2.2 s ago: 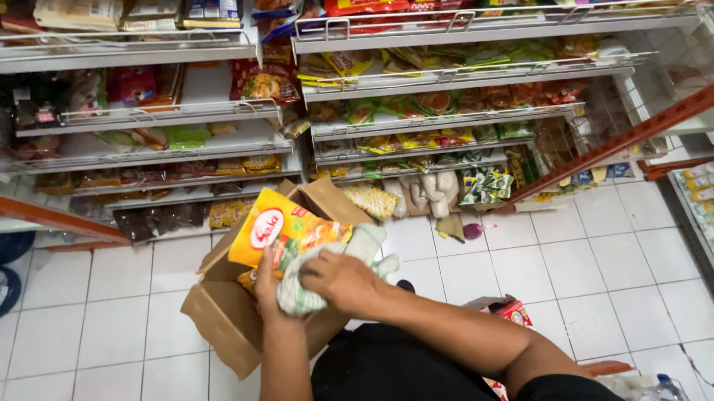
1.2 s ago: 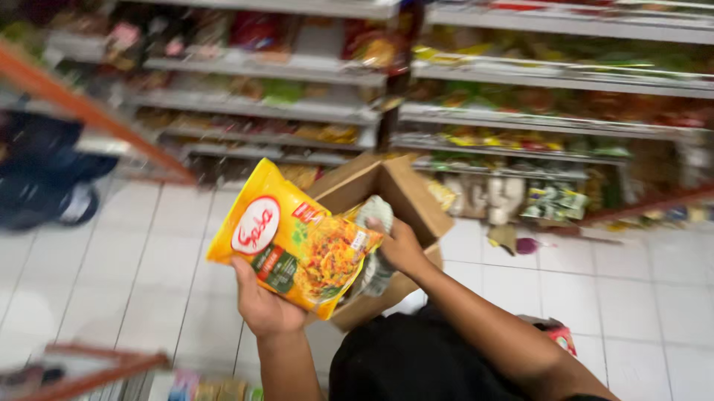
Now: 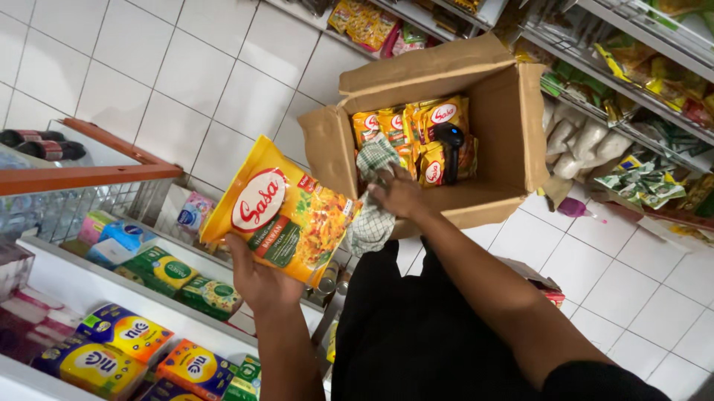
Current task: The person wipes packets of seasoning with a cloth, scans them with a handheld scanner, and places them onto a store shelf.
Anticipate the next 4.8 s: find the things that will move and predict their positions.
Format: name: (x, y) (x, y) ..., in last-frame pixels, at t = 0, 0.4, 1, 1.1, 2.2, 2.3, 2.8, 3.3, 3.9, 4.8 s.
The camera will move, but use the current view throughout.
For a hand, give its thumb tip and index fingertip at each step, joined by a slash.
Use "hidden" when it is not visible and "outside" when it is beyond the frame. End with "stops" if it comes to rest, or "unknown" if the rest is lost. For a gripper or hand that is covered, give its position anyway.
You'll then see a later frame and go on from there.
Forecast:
yellow Sasa seasoning packet: (283, 214) (335, 217) (657, 246) outside hidden hidden hidden hidden hidden hidden
white and green checked cloth: (374, 198) (386, 183) (399, 226) (399, 226) (399, 226) (399, 226) (399, 226) (399, 226) (425, 220) (522, 304)
left hand: (225, 237)/(249, 197) (279, 221)/(309, 196) (635, 283)/(634, 244) (708, 297)/(701, 257) outside outside outside (638, 251)/(622, 240) (412, 230)/(413, 232) (408, 137)/(387, 139)
right hand: (372, 189)/(380, 172) (395, 177)/(384, 176) (668, 294)/(665, 239) outside unknown

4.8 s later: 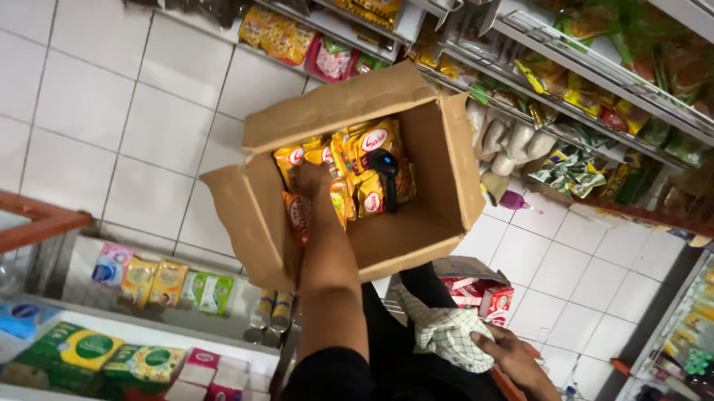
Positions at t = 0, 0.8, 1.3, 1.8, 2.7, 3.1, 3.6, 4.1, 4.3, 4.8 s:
yellow Sasa seasoning packet: (303, 159) (341, 302) outside (625, 338) outside outside outside outside outside outside
white and green checked cloth: (448, 332) (501, 350) (541, 356) outside outside outside (710, 283) outside outside outside
left hand: (324, 158)/(302, 162) (303, 326)/(307, 285) outside/(505, 386) outside/(592, 358) outside outside outside outside outside/(689, 280) (703, 388)/outside
right hand: (473, 335)/(471, 329) (549, 367)/(534, 345) outside/(575, 393) outside outside outside outside outside outside outside

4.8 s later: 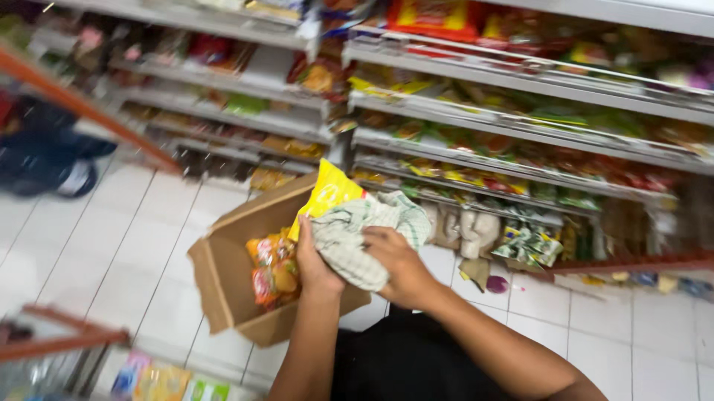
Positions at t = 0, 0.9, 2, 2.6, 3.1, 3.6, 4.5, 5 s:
yellow Sasa seasoning packet: (327, 200) (268, 268) (157, 330) (309, 257) (487, 230) (589, 234) outside hidden
white and green checked cloth: (366, 234) (298, 234) (267, 350) (267, 308) stops
left hand: (302, 217)/(333, 199) (269, 255)/(300, 227) (108, 364)/(133, 327) (242, 253)/(278, 240) (452, 234)/(467, 219) (579, 236)/(581, 212) (492, 213)/(486, 203) (467, 229)/(458, 219)
right hand: (363, 278)/(358, 254) (276, 284)/(286, 236) (262, 346)/(256, 322) (369, 270)/(338, 257) (503, 272)/(514, 248) (641, 257)/(618, 209) outside unknown

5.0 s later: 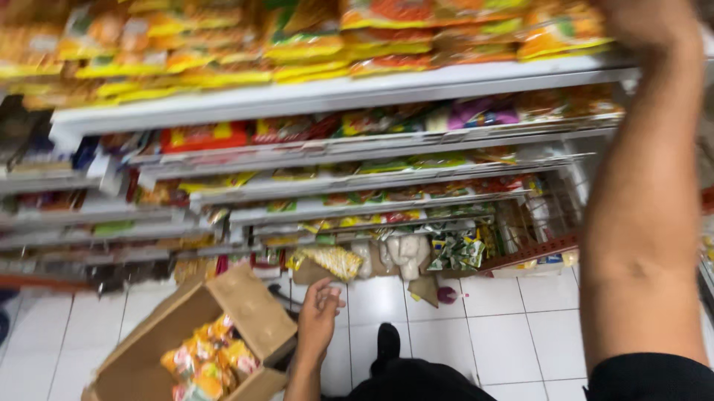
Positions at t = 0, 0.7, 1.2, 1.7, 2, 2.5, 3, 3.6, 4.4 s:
orange Sajiku seasoning packet: (211, 376) (211, 376) (211, 376) (211, 376) (208, 349) (205, 349) (149, 364) (236, 368) (245, 397)
white and green checked cloth: (196, 394) (196, 394) outside outside outside outside (276, 387) (388, 321) (343, 312)
left hand: (335, 291)/(331, 280) outside (174, 366)/(177, 364) (228, 343)/(226, 338) (220, 340)/(225, 341) (213, 344)/(214, 344) (174, 377)/(175, 357) (239, 347)/(261, 313) (286, 353)/(295, 318)

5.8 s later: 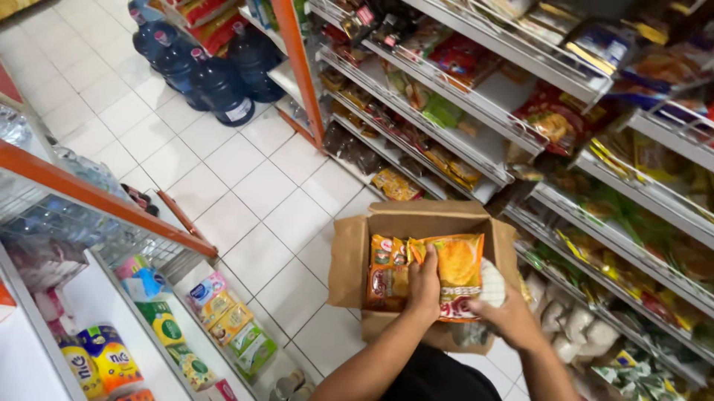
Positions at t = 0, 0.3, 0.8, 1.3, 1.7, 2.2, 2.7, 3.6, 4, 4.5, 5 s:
orange Sajiku seasoning packet: (450, 275) (446, 268) (423, 263) (456, 290) (484, 313) (478, 284) (480, 286) (482, 290) (470, 319) (439, 265) (429, 239)
white and green checked cloth: (489, 292) (481, 280) (459, 267) (482, 272) (472, 261) (500, 253) (484, 261) (538, 294) (515, 290) (469, 284) (462, 274)
left hand: (430, 246)/(443, 247) (416, 242)/(409, 243) (411, 255)/(426, 233) (446, 259)/(464, 257) (434, 256)/(450, 255) (431, 249)/(453, 245) (451, 271)/(464, 262) (451, 298)/(462, 282) (456, 268)/(477, 280) (421, 240)/(458, 239) (408, 231)/(435, 218)
right hand: (486, 292)/(480, 265) (464, 287)/(470, 260) (456, 290)/(458, 280) (453, 277)/(459, 253) (431, 266)/(438, 242) (528, 262)/(512, 256) (468, 269)/(474, 249) (521, 286)/(527, 272) (499, 297)/(503, 273) (427, 326)/(438, 287) (421, 314)/(436, 277)

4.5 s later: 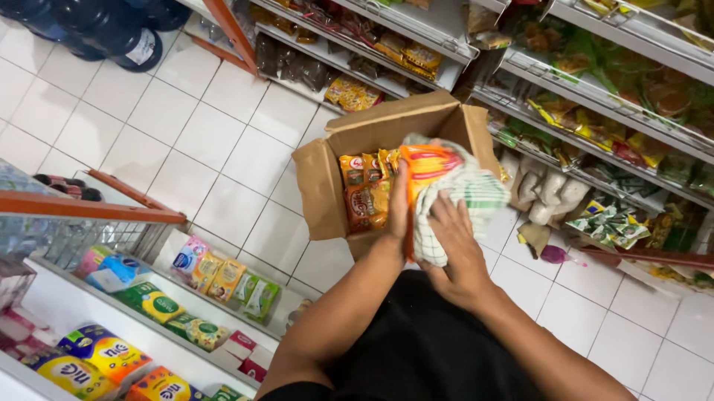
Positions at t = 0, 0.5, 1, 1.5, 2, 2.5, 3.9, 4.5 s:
orange Sajiku seasoning packet: (422, 184) (404, 158) (423, 163) (406, 174) (371, 151) (287, 200) (311, 181) (310, 174)
white and green checked cloth: (460, 198) (449, 188) (439, 215) (446, 223) (439, 138) (350, 227) (366, 217) (366, 217)
black handheld barcode scanner: (418, 174) (418, 174) (418, 174) (418, 174) (418, 174) (418, 174) (428, 169) (434, 162)
left hand: (396, 162)/(436, 149) (378, 156)/(405, 131) (418, 172)/(394, 140) (383, 151)/(396, 142) (351, 149)/(366, 124) (234, 198)/(249, 180) (276, 193)/(292, 172) (277, 188)/(295, 168)
right hand: (424, 254)/(427, 211) (414, 241)/(421, 199) (420, 217)/(430, 187) (461, 190)/(460, 173) (397, 165)/(407, 135) (346, 226)/(338, 215) (414, 188)/(427, 187) (424, 174)/(441, 179)

